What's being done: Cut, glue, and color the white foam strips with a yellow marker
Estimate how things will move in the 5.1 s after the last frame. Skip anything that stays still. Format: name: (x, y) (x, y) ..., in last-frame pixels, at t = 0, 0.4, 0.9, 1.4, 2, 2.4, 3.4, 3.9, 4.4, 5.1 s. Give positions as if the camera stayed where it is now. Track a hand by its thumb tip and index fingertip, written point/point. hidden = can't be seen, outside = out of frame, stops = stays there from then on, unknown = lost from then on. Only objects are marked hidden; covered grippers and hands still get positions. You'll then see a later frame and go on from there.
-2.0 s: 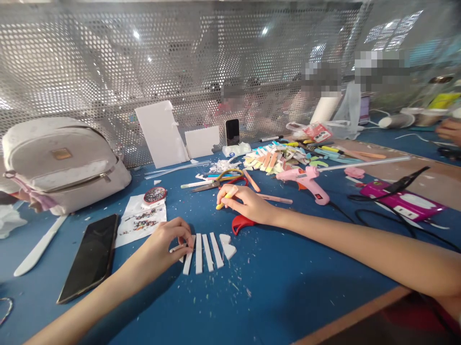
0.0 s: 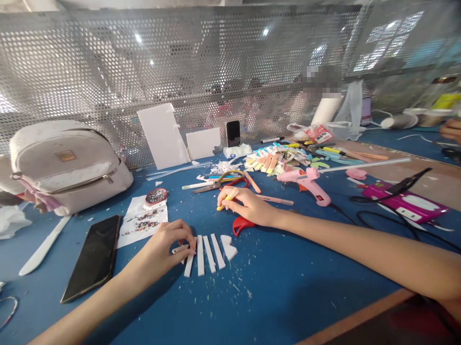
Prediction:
yellow marker: (229, 197) (225, 217) (227, 211) stops
scissors with red and yellow handles: (222, 182) (222, 182) (217, 185) (220, 182) (248, 197) (262, 217) (257, 245) (255, 261) (244, 266) (238, 268)
left hand: (194, 245)/(194, 251) (191, 244)/(192, 252) (190, 242)/(193, 252) (190, 247)/(195, 251) (187, 245)/(189, 249) (190, 246)/(192, 251) (188, 242)/(196, 247) (184, 245)/(186, 253) (171, 268)/(187, 268) (168, 275)/(188, 261)
right hand: (222, 201)/(220, 208) (218, 214)/(217, 216) (223, 192)/(219, 186) (231, 180)/(228, 171) (256, 200)/(265, 194) (267, 223)/(276, 213) unknown

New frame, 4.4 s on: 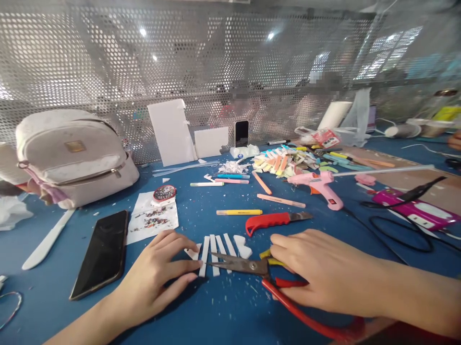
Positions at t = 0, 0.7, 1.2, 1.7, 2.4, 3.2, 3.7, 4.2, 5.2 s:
scissors with red and yellow handles: (265, 268) (258, 271) (251, 273) (251, 273) (264, 269) (257, 194) (239, 195) stops
red utility knife: (273, 219) (273, 219) (273, 219) (273, 219) (273, 219) (273, 219) (273, 219) (275, 219) (250, 292)
left hand: (190, 268)/(205, 269) (187, 275)/(207, 262) (188, 277)/(206, 263) (186, 276)/(205, 264) (187, 275)/(206, 264) (202, 237)/(204, 246) (199, 235)/(202, 244) (201, 239)/(211, 244) (202, 239)/(207, 246)
right hand: (279, 281)/(289, 276) (270, 285)/(280, 276) (256, 285)/(269, 284) (263, 289)/(270, 283) (270, 277)/(288, 283) (266, 196)/(268, 193) (263, 208)/(263, 206) (289, 217)/(280, 218) (262, 319)/(257, 317)

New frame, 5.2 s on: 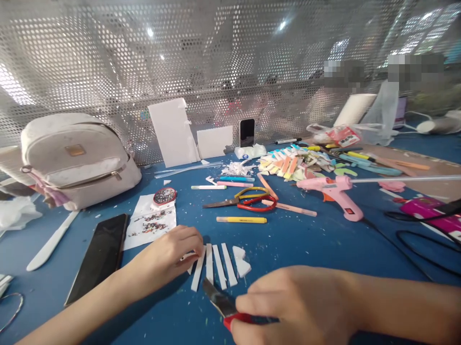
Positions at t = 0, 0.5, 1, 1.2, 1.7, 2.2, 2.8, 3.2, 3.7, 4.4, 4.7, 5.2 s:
red utility knife: (245, 321) (234, 292) (235, 293) (235, 293) (251, 304) (251, 309) (252, 311) (251, 310) (252, 307) (268, 285) (275, 249) (289, 320)
left hand: (197, 250)/(202, 258) (198, 247)/(205, 252) (181, 249)/(195, 262) (183, 285)/(200, 280) (183, 295)/(201, 280) (184, 298)/(201, 279) (186, 297)/(201, 280) (186, 296)/(202, 279) (186, 296)/(201, 277) (185, 288)/(203, 276) (185, 253)/(203, 254) (189, 249)/(199, 244)
right hand: outside (230, 311)/(241, 319) (231, 310)/(239, 316) (229, 304)/(239, 312) (237, 289)/(224, 291) (239, 297)/(232, 302) (237, 298)/(235, 304) (236, 300)/(240, 309) (238, 288)/(233, 301) (245, 267)/(234, 268) (248, 241)/(242, 237) (256, 296)/(243, 291)

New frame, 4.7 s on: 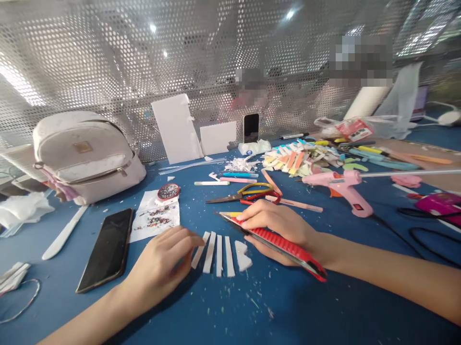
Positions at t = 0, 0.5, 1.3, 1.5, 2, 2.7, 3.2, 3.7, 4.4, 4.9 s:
red utility knife: (277, 242) (288, 311) (266, 328) (267, 328) (268, 330) stops
white foam fish skeleton: (218, 255) (219, 254) (216, 268) stops
left hand: (188, 246)/(205, 247) (191, 242)/(202, 238) (201, 251)/(204, 259) (201, 250)/(204, 259) (194, 242)/(197, 252) (204, 252)/(199, 264) (199, 263)/(203, 273) (201, 259)/(204, 274) stops
right hand: (250, 234)/(244, 230) (257, 287)/(244, 283) (250, 324)/(243, 322) (250, 324)/(244, 322) (252, 330)/(245, 325) stops

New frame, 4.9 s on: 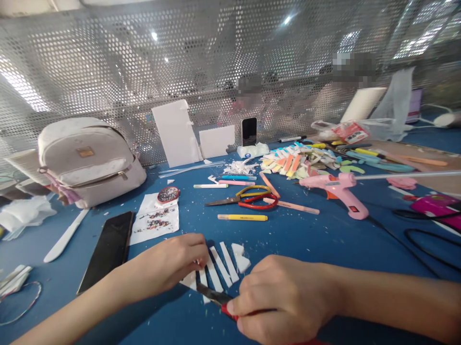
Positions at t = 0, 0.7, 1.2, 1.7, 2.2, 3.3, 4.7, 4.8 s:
red utility knife: (259, 331) (259, 331) (249, 325) (244, 318) (248, 322) (253, 309) stops
left hand: (200, 258)/(201, 273) (202, 255)/(199, 267) (197, 230)/(200, 240) (250, 162)/(250, 151) (224, 170)/(224, 171) (221, 165)/(217, 158) (225, 163)/(220, 162) (225, 161)/(221, 160)
right hand: (246, 331)/(242, 327) (248, 331)/(242, 326) (248, 335)/(243, 330) (250, 332)/(250, 329) (252, 331)/(251, 333) (286, 333)/(263, 323) (296, 338)/(260, 322) (290, 339)/(259, 323)

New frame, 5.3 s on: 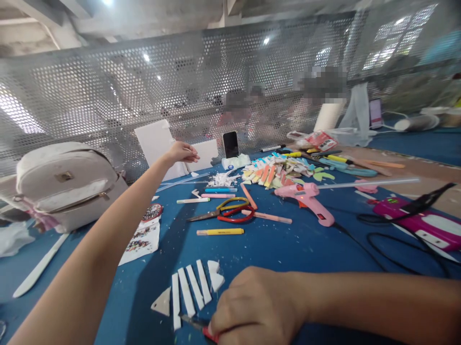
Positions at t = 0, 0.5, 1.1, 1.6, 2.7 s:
red utility knife: (209, 334) (208, 333) (209, 335) (207, 331) (262, 337)
left hand: (199, 149)/(198, 150) (163, 114)/(163, 115) (132, 76)/(132, 77) (172, 141)/(171, 142) (181, 223)/(180, 219)
right hand: outside/(215, 343) outside/(216, 344) outside outside/(215, 344) outside/(222, 331)

